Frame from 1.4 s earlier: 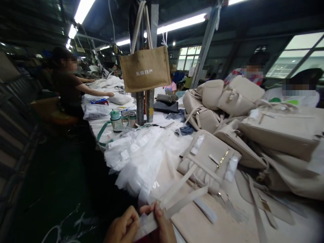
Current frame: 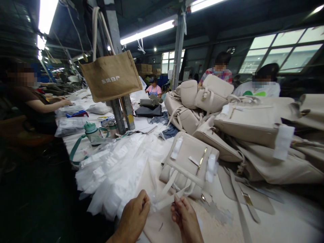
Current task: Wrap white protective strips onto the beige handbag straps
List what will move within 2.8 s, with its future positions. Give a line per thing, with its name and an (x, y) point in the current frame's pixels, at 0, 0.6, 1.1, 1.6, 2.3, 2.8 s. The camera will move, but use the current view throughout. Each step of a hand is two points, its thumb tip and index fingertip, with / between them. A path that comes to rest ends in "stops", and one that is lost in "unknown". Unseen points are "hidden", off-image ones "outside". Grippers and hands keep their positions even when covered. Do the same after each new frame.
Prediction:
white protective strip: (158, 204) (165, 192) (171, 184) (175, 182) (170, 182) (170, 180)
left hand: (148, 201)/(148, 207) (157, 191)/(159, 197) (162, 179)/(166, 183) (166, 175)/(168, 178) (165, 187)/(168, 185) (165, 188)/(166, 195)
right hand: (175, 197)/(173, 201) (178, 186)/(172, 181) (174, 180)/(168, 180) (176, 174)/(174, 177) (178, 173)/(175, 173) (183, 184)/(177, 181)

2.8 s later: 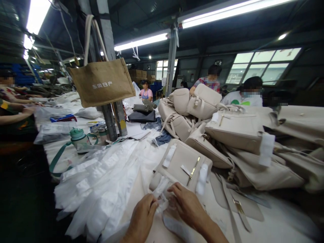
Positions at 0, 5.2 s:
beige handbag with straps: (183, 169) outside
right hand: (175, 195)/(170, 191) outside

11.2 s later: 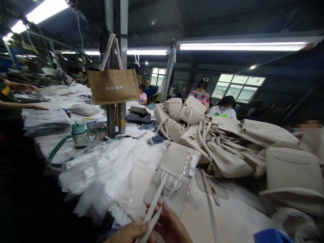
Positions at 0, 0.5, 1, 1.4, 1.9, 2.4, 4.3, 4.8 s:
left hand: (149, 220)/outside outside unknown
right hand: (166, 204)/(155, 202) (169, 174)/(167, 178) (159, 195)/(159, 187) (200, 199)/(197, 201) (184, 211)/(177, 197) (178, 185)/(176, 195) unknown

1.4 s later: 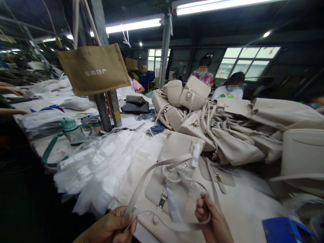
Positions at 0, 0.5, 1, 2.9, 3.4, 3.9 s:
left hand: (135, 214)/(135, 233) (159, 191)/(157, 211) (165, 204)/(161, 214) (136, 187)/(139, 181) (114, 195)/(120, 191) (103, 215)/(111, 208)
right hand: (205, 194)/(201, 195) (187, 210)/(179, 192) (179, 179)/(178, 188) unknown

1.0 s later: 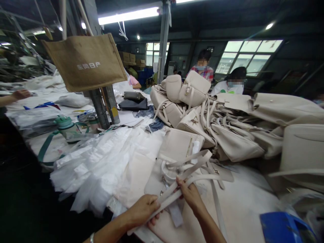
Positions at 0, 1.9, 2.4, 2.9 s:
left hand: (164, 202)/(160, 212) (134, 186)/(138, 179) (112, 194)/(118, 189) (101, 214)/(109, 207)

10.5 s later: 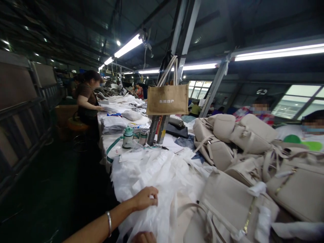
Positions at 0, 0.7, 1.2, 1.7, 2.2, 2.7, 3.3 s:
white protective strip: (144, 219) (137, 236) outside outside outside outside outside
left hand: (156, 204)/(157, 204) (159, 205)/(160, 204) outside outside outside unknown

